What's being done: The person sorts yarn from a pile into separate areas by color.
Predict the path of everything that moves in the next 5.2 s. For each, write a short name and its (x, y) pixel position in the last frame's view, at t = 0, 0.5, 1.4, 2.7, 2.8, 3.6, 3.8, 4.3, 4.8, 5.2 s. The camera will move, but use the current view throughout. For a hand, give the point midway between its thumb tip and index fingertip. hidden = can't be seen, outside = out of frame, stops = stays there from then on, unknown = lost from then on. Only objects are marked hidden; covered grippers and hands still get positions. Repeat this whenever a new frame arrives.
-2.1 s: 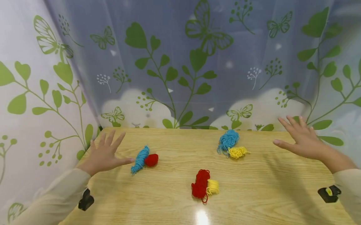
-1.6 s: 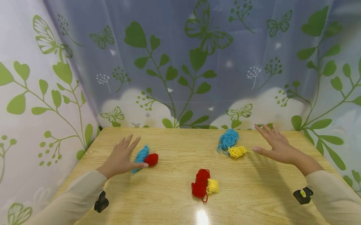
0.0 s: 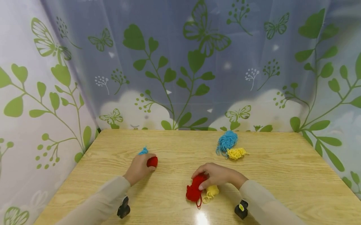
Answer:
small red yarn ball: (152, 162) (152, 162) (176, 145) (183, 147) stops
large red yarn bundle: (196, 188) (195, 188) (194, 188) (194, 188) (193, 188) (198, 141) (196, 139) (190, 144) stops
left hand: (157, 160) (157, 159) (179, 143) (186, 145) stops
right hand: (195, 179) (195, 180) (195, 180) (195, 180) (195, 179) (202, 139) (200, 138) (194, 144) stops

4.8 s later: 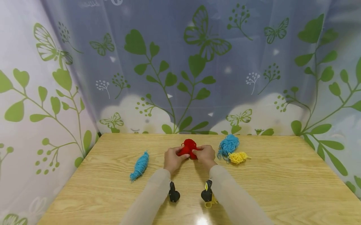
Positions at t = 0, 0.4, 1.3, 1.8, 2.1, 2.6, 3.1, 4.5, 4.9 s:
left hand: (187, 148) (186, 148) (187, 148) (187, 149) (187, 149) (187, 149) (187, 148) (216, 189) (217, 190)
right hand: (194, 148) (194, 148) (211, 139) (234, 141) (235, 150) (235, 154) stops

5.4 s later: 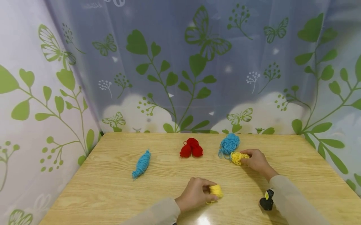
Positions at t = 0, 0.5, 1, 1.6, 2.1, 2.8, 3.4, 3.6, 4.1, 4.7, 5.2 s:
loose yellow yarn bundle: (237, 158) (236, 160) (230, 175) (225, 187) (225, 187) (228, 188) stops
right hand: (237, 154) (236, 157) (232, 171) (225, 185) (225, 184) (227, 181) (236, 154) (236, 146) (233, 136) (228, 138) (227, 141)

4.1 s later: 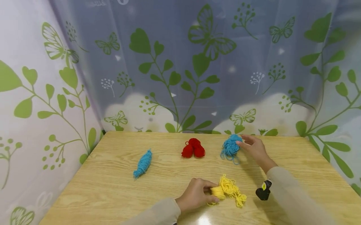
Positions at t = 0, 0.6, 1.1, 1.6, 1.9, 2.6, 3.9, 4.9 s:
loose blue yarn bundle: (231, 146) (230, 146) (230, 147) (230, 147) (231, 147) (230, 147) (230, 147) (258, 156)
left hand: (218, 189) (218, 189) (218, 190) (214, 184) (194, 166) (153, 153) (150, 157) (150, 157)
right hand: (236, 136) (230, 139) (229, 141) (230, 142) (230, 142) (230, 142) (230, 143) (257, 151)

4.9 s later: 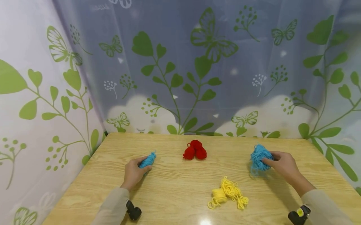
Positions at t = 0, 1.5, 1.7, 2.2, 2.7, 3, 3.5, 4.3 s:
elongated blue yarn skein: (147, 162) (145, 163) (148, 163) (178, 156) (213, 155) (232, 153) (250, 153) (255, 166)
loose blue yarn bundle: (261, 158) (266, 172) stops
left hand: (151, 159) (149, 160) (152, 159) (179, 153) (213, 152) (230, 149) (248, 149) (252, 162)
right hand: (259, 153) (265, 166) stops

